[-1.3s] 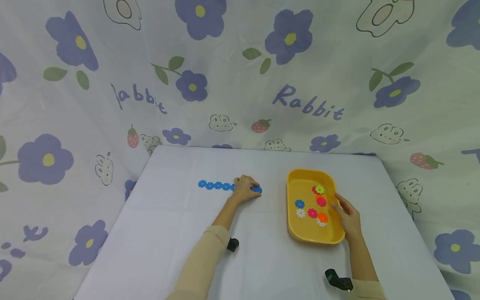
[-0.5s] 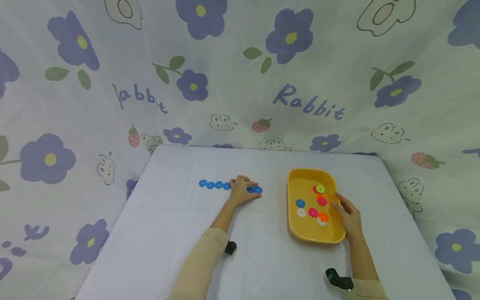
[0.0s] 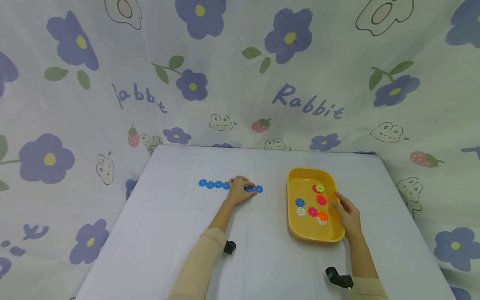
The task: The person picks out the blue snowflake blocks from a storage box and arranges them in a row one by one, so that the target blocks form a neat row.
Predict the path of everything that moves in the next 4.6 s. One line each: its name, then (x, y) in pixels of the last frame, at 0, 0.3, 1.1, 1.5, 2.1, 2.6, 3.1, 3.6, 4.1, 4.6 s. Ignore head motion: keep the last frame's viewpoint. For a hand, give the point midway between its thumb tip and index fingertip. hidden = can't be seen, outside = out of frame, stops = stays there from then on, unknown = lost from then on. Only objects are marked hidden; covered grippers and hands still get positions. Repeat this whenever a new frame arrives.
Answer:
blue snowflake block: (300, 203) (300, 203) (300, 203) (300, 203) (300, 203) (300, 203) (304, 207) (308, 212) (311, 210) (317, 206)
left hand: (252, 190) (253, 191) (253, 188) (249, 179) (301, 193) (308, 199) (309, 200) (310, 204) (306, 210) (317, 209)

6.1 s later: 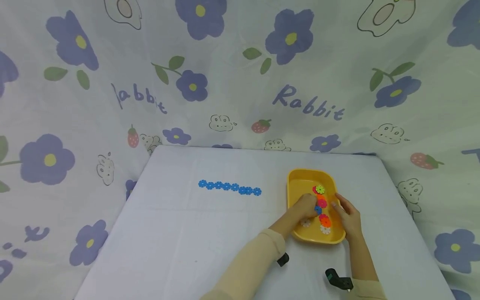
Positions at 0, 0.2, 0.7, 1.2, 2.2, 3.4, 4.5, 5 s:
blue snowflake block: (318, 210) (319, 211) (321, 213) (322, 206) (302, 186) (264, 190) (266, 194) (266, 196)
left hand: (314, 214) (315, 216) (319, 218) (322, 208) (302, 188) (264, 190) (263, 196) (259, 191)

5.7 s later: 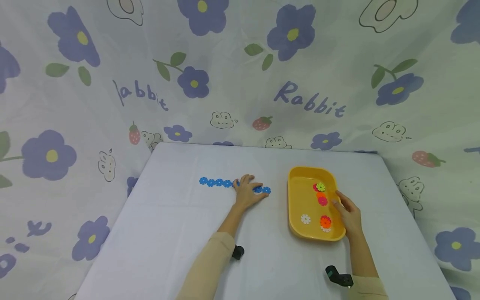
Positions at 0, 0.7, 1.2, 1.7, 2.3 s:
left hand: (261, 190) (258, 189) (251, 188) (264, 192) (262, 191)

